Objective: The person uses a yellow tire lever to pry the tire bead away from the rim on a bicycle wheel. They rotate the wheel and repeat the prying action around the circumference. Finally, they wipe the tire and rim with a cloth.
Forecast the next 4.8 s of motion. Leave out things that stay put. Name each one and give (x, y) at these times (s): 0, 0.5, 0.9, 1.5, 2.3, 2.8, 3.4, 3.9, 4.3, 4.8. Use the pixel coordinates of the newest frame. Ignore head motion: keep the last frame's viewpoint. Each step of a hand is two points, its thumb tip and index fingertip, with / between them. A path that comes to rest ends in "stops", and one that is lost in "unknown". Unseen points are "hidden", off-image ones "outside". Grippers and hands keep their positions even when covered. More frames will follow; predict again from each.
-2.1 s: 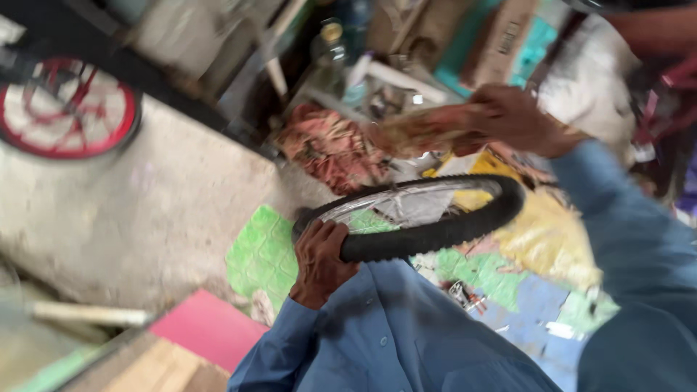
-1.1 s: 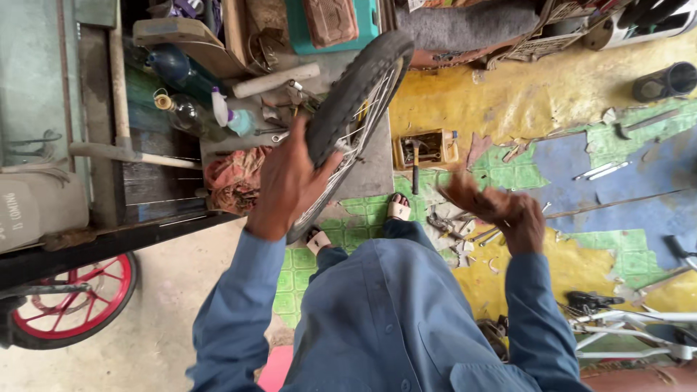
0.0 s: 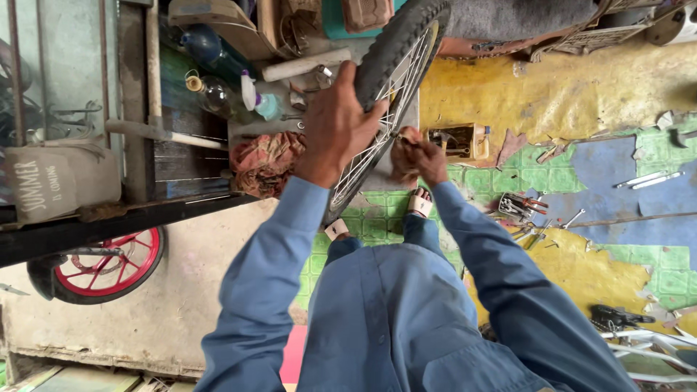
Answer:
bicycle wheel with black tire: (383, 109) (247, 163) (177, 225) (217, 291) (226, 290) (216, 310) (208, 307) (216, 312) (234, 313) (234, 334)
small orange rag: (404, 156) (376, 155) (355, 159) (209, 245) (228, 280) (215, 298) (208, 298) (215, 302) (228, 305) (229, 327)
large crumpled red rag: (265, 163) (265, 163) (265, 163) (265, 163) (265, 163) (268, 173) (214, 168) (474, 206) (362, 135) (292, 167)
left hand: (386, 98)/(358, 70) (221, 194)/(185, 159) (157, 274)/(120, 254) (204, 294)/(158, 266) (209, 314)/(194, 285) (196, 340)/(176, 313) (188, 333)/(170, 307) (198, 335)/(181, 310) (209, 341)/(189, 316) (212, 363)/(190, 338)
right hand: (409, 143)/(404, 141) (391, 142)/(384, 139) (359, 139)/(358, 140) (182, 300)/(194, 288) (339, 137)/(347, 139) (294, 183)/(279, 149) (254, 184)/(241, 158) (473, 200)/(462, 168) (415, 152)/(409, 138) (328, 201)/(308, 173)

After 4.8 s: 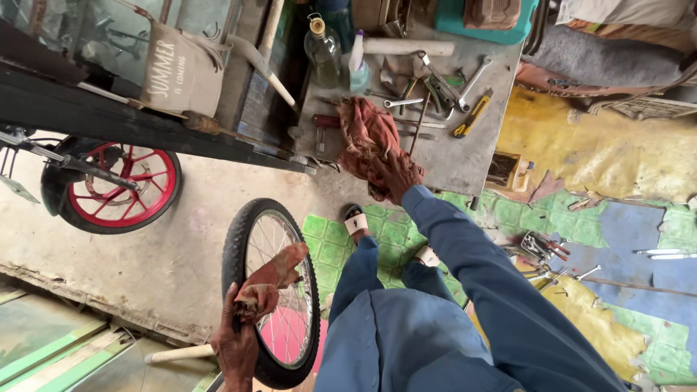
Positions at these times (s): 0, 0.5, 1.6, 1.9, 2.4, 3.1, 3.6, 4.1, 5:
bicycle wheel with black tire: (272, 292) (273, 282) (265, 259) (273, 246) (359, 143) (363, 133) (359, 131) (363, 127) (368, 130)
small orange rag: (269, 283) (272, 273) (270, 267) (278, 264) (364, 151) (370, 149) (371, 150) (376, 144) (381, 149)
large crumpled red rag: (368, 142) (468, 202) (452, 167) (494, 190) (419, 137) (419, 137) (419, 137) (428, 131) (424, 133)
yellow utility knife: (473, 113) (473, 113) (473, 113) (473, 113) (480, 110) (430, 77) (408, 73) stops
long silver wrench: (474, 82) (474, 82) (474, 82) (474, 82) (474, 82) (480, 69) (446, 69) (435, 66) (435, 66)
T-handle socket wrench: (419, 123) (419, 123) (403, 112) (400, 114) hidden hidden hidden hidden hidden
left hand: (243, 316)/(230, 284) (248, 303)/(238, 271) (239, 298)/(230, 266) (233, 294)/(223, 264) (329, 174)/(314, 131) (336, 180)/(331, 131) (338, 184)/(332, 135) (341, 180)/(338, 127) (348, 187)/(345, 135)
right hand: (385, 187)/(374, 154) (462, 231)/(455, 204) (422, 203)/(427, 174) (487, 168)/(489, 148) (455, 113)/(462, 114) (445, 74)/(464, 68) (441, 83)/(442, 73) (406, 140)/(406, 111) (498, 62)/(508, 61)

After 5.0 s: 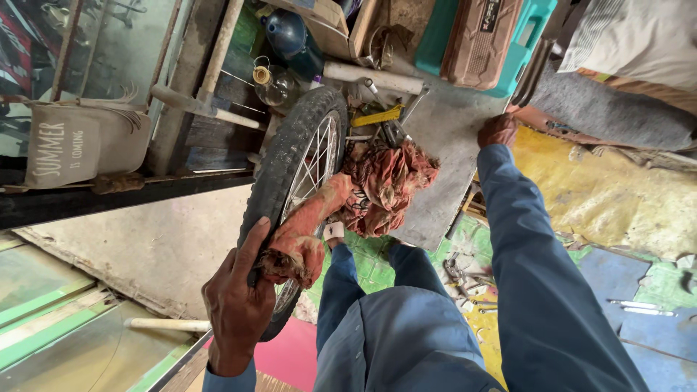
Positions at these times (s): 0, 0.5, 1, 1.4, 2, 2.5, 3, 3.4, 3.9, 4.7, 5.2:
small orange rag: (305, 232) (300, 225) (302, 226) (300, 232) (303, 228) (306, 221) (305, 223) (287, 233) (298, 220) (301, 219) (299, 205)
large crumpled red rag: (387, 185) (387, 185) (387, 185) (387, 185) (387, 185) (390, 184) (384, 200) (405, 219) (424, 154) (497, 124) (522, 202)
long silver wrench: (412, 106) (412, 106) (406, 114) (403, 119) (406, 111) (418, 104) stops
left hand: (262, 269)/(261, 219) (263, 256)/(256, 207) (264, 256)/(261, 209) (273, 260)/(263, 215) (270, 256)/(265, 208) (267, 255)/(267, 202) (267, 252)/(266, 202) (246, 255)/(236, 208) (254, 246)/(243, 200) (257, 242)/(245, 197) (248, 230)/(242, 182)
right hand: (487, 107)/(497, 108) (428, 108)/(425, 105) (410, 100)/(388, 90) (406, 100)/(396, 87) (409, 82)/(407, 80) (366, 212)/(372, 172) (388, 204)/(390, 182) (451, 216)/(439, 208) (413, 165)/(430, 131) (440, 122)/(464, 91) (480, 202)/(498, 172)

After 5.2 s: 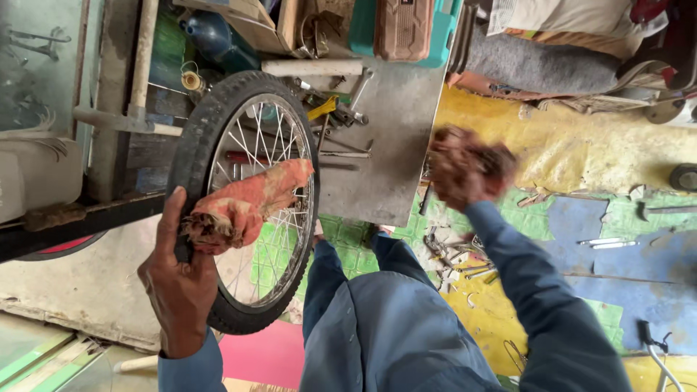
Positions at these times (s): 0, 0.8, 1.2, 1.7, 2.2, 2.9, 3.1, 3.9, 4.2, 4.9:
bicycle wheel with black tire: (245, 201) (255, 210) (251, 216) (250, 215) (253, 206) (274, 209) (274, 211) hidden hidden (269, 214)
small orange rag: (245, 207) (258, 203) (256, 209) (256, 214) (259, 202) (281, 200) (279, 198) hidden hidden (267, 202)
large crumpled red rag: (470, 166) (492, 219) (400, 131) (387, 117) (438, 176) (403, 197) (441, 224) outside outside outside
left hand: (196, 242)/(177, 193) (214, 230)/(193, 178) (220, 233)/(195, 186) (222, 248)/(197, 198) (217, 236)/(194, 182) (244, 227)/(227, 175) (242, 215)/(225, 167) unknown
right hand: (434, 173)/(446, 142) (498, 182)/(499, 172) (364, 113)/(376, 83) (341, 128)/(349, 86) (425, 185)/(433, 161) (351, 216)/(355, 179) (404, 226)/(414, 196) outside outside (443, 330)/(454, 325)

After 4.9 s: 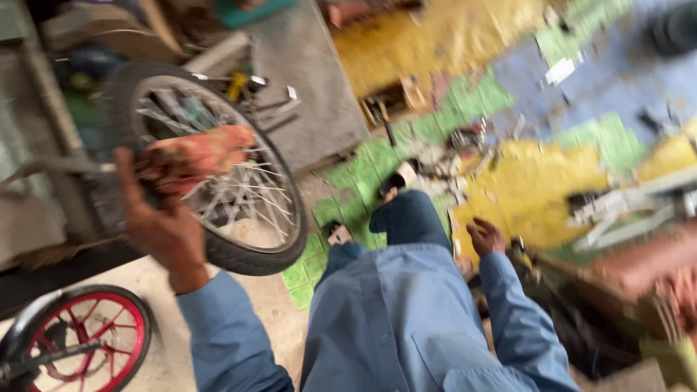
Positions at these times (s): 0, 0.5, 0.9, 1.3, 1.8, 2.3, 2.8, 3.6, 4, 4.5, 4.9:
bicycle wheel with black tire: (205, 169) (192, 168) (183, 166) (171, 174) (189, 154) (269, 60) (287, 51) (286, 50) (284, 60) (274, 68) (271, 65)
small orange rag: (194, 158) (195, 158) (193, 153) (274, 86) (364, 116) (337, 114) (337, 122) (339, 144) (318, 120) (316, 144) (316, 153)
left hand: (163, 182)/(121, 152) (183, 193)/(124, 151) (182, 184)/(114, 135) (188, 184)/(107, 178) (197, 171)/(136, 147) (256, 67)/(210, 23) (280, 48)/(230, 1) (276, 37)/outside (267, 37)/(221, 1) (242, 39)/(205, 4) (239, 37)/(201, 1)
right hand: (463, 218)/(472, 209) (334, 149)/(327, 137) (206, 157)/(187, 135) (312, 42)/(277, 59) (370, 80)/(349, 94) (324, 87)/(330, 74) (316, 125)/(308, 117) (309, 150)/(309, 150) (308, 118)/(304, 123) (312, 160)/(312, 158) (315, 168)/(308, 161)

